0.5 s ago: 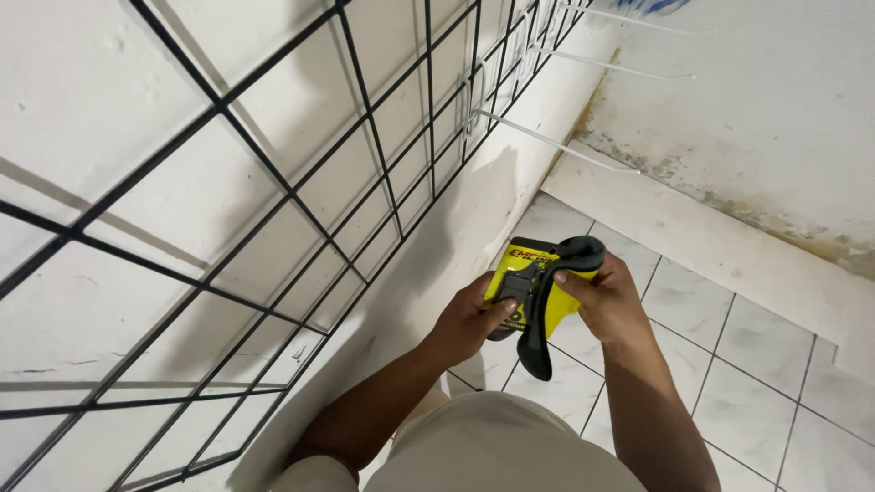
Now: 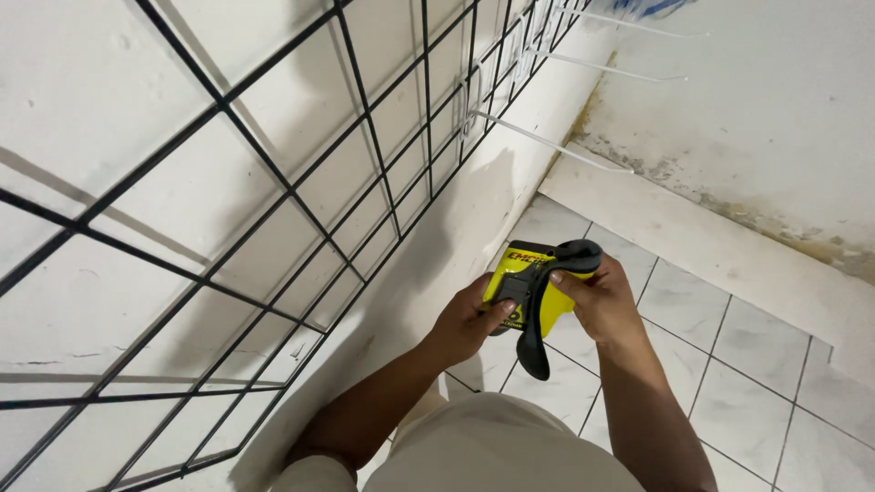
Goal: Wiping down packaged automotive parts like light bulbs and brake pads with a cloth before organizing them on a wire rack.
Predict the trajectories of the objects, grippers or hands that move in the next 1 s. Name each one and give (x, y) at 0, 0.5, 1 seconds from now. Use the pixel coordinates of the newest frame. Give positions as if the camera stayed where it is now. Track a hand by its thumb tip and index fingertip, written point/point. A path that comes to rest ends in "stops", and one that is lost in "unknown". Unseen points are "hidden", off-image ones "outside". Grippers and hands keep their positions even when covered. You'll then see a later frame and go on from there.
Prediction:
right hand: (552, 278)/(557, 262) (557, 275)/(561, 266) (578, 258)/(568, 269)

